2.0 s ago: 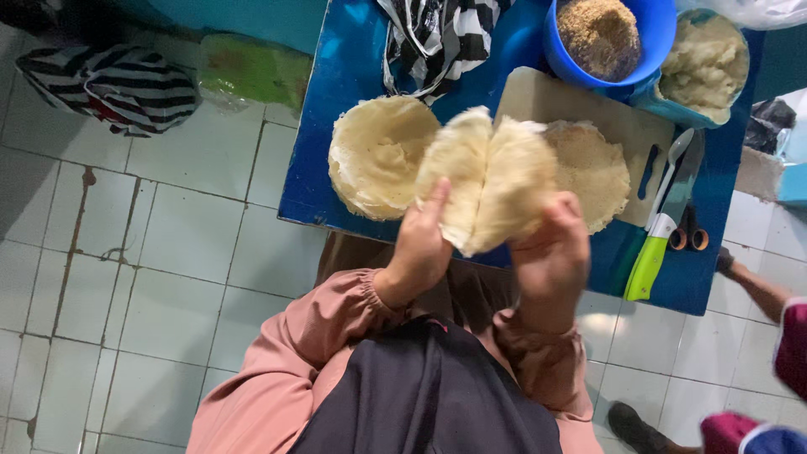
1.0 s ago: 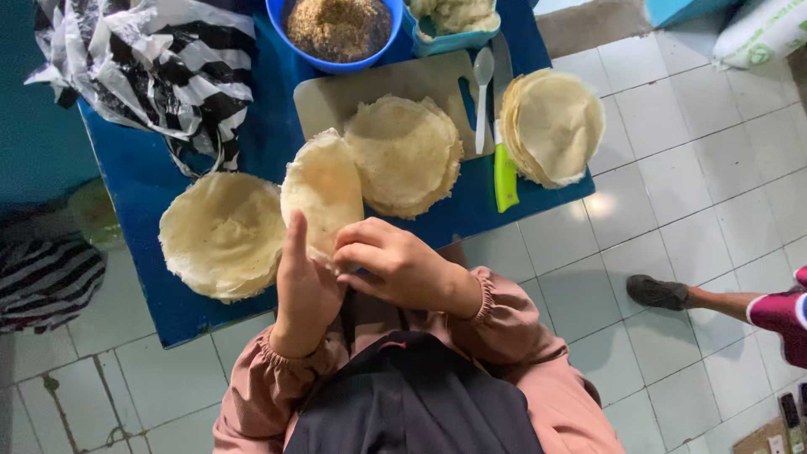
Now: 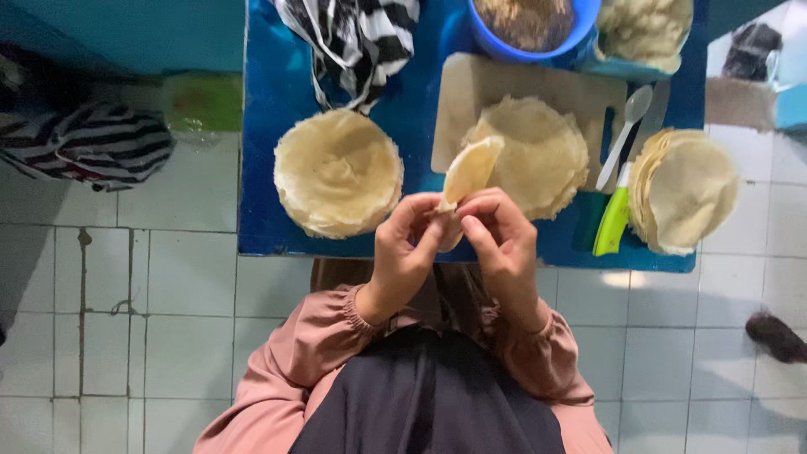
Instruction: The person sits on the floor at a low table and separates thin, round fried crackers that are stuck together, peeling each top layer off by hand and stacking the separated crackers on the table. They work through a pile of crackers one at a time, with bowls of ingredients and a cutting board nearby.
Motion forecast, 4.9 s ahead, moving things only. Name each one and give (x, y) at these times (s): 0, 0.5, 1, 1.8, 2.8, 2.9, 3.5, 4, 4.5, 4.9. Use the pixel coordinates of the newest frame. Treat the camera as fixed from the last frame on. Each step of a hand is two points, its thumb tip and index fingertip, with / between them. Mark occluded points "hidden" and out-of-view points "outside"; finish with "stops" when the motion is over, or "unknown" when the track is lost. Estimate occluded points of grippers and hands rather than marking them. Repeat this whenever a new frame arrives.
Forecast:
thin round pale cracker: (467, 180) (467, 183) (461, 188) (430, 187) (296, 148) (307, 149) (321, 141) (316, 147) stops
thin round pale cracker: hidden hidden hidden hidden (510, 142) (510, 142) (510, 142) (512, 131) (487, 165) (468, 178)
left hand: (445, 219)/(444, 200) (445, 216)/(454, 199) (436, 205)/(444, 196) (442, 205)/(437, 169) (300, 124)/(309, 109) (299, 121)/(301, 109) (337, 141)/(320, 94) (363, 161)/(340, 105) (474, 177)/(439, 102) (462, 186)/(443, 169)
right hand: (462, 221)/(462, 214) (469, 215)/(474, 214) (491, 207)/(493, 200) (489, 195)/(487, 186) (376, 120)/(380, 112) (378, 125)/(384, 115) (385, 130)/(402, 94) (489, 167)/(492, 160) (537, 165)/(528, 157) (509, 178)/(492, 173)

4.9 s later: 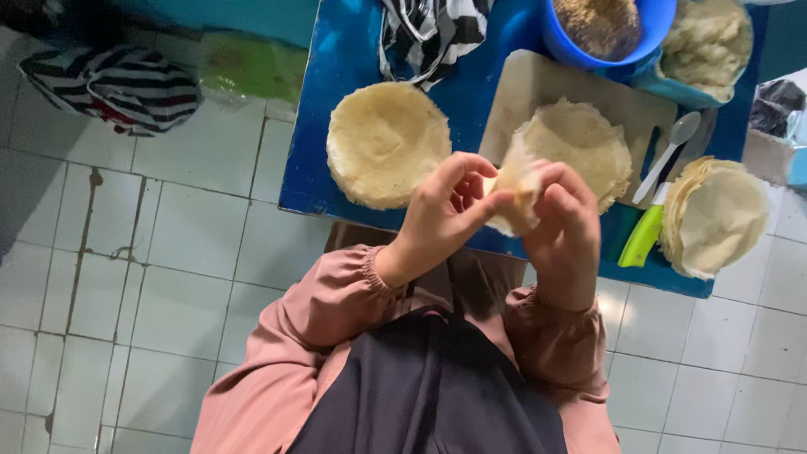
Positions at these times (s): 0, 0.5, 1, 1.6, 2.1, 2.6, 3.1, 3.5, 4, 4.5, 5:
thin round pale cracker: (517, 192) (475, 208) (472, 211) (357, 159) (408, 161) (368, 124) (362, 107) (367, 124) (377, 122) (381, 131) (381, 131)
thin round pale cracker: hidden hidden hidden (562, 174) (560, 167) (560, 167) (560, 167) (560, 167) (560, 167) (562, 177) (469, 180)
left hand: (504, 198)/(488, 179) (482, 228)/(482, 211) (463, 212)/(467, 204) (322, 119)/(341, 121) (414, 135)/(424, 106) (365, 171)/(369, 157) (356, 97)/(353, 89) (374, 190)/(380, 181) (406, 165)/(406, 121) (425, 191)/(410, 116) (440, 202)/(437, 135)
right hand: (551, 198)/(534, 190) (503, 220)/(494, 221) (529, 207)/(508, 189) (616, 156)/(616, 156) (457, 138)/(458, 121) (426, 178)/(422, 160) (439, 104)/(427, 95) (442, 170)/(433, 161) (435, 196)/(417, 179) (598, 168)/(622, 168) (512, 176)/(529, 153)

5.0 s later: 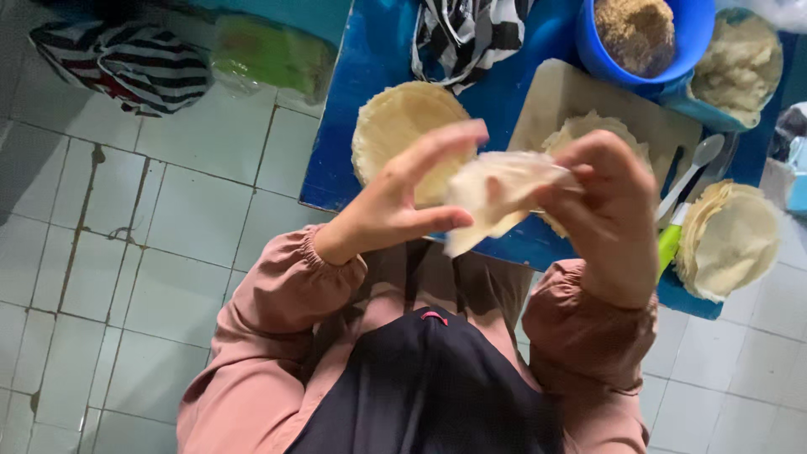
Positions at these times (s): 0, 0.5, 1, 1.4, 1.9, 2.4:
thin round pale cracker: (502, 192) (420, 152) stops
thin round pale cracker: (593, 131) (593, 131) (593, 131) (596, 160) (582, 168) (578, 176)
left hand: (463, 210)/(464, 142) (391, 125)/(393, 126) (385, 123)/(377, 103) (426, 161)/(420, 136) (542, 205)/(537, 173) (503, 197)/(521, 171)
right hand: (538, 189)/(557, 167) (445, 121)/(447, 123) (444, 124)/(455, 105) (547, 183)/(565, 184) (553, 188)/(542, 189) (561, 194)/(561, 191)

